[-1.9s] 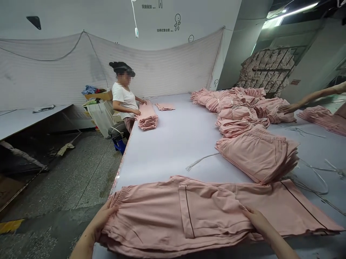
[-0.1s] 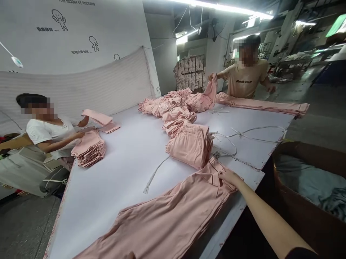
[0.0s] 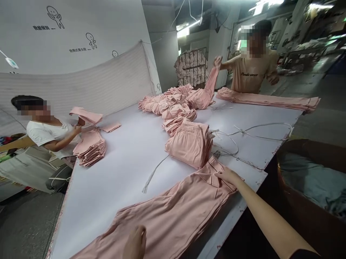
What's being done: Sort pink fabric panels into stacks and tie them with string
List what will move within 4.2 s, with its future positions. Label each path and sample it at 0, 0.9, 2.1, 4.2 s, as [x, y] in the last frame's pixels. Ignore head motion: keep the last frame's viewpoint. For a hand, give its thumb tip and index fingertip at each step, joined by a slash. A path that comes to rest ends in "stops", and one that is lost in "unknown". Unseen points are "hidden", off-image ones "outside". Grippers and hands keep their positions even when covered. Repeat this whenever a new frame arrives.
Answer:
pink trousers with dark piping: [162, 219] [179, 196] [201, 175] [201, 175]
pink trousers with dark piping: [187, 144] [187, 144] [185, 147] [166, 196]
right hand: [218, 175]/[219, 170] [219, 165]/[220, 169] [196, 135]/[194, 131] unknown

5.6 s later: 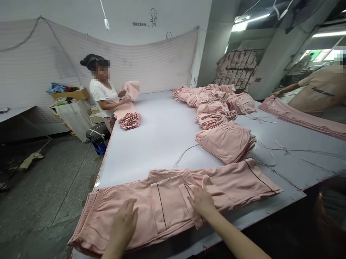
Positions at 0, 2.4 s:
pink trousers with dark piping: [151, 210] [183, 187]
left hand: [135, 207]/[134, 199] [176, 181]/[174, 180]
right hand: [192, 195]/[195, 191] [228, 171]/[221, 168]

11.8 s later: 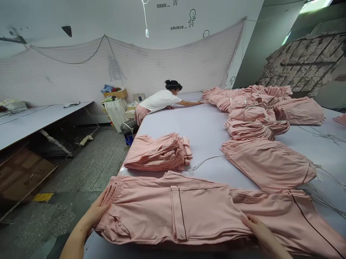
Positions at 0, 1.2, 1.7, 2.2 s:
pink trousers with dark piping: [173, 211] [169, 202] [162, 201] [196, 190]
right hand: [239, 218]/[242, 221] [176, 216]/[178, 201] [188, 215]/[187, 206] [215, 202]/[209, 185]

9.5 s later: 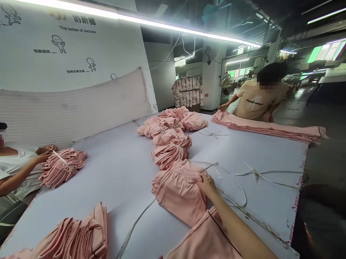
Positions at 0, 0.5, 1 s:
pink trousers with dark piping: [180, 190] [175, 226] [172, 229]

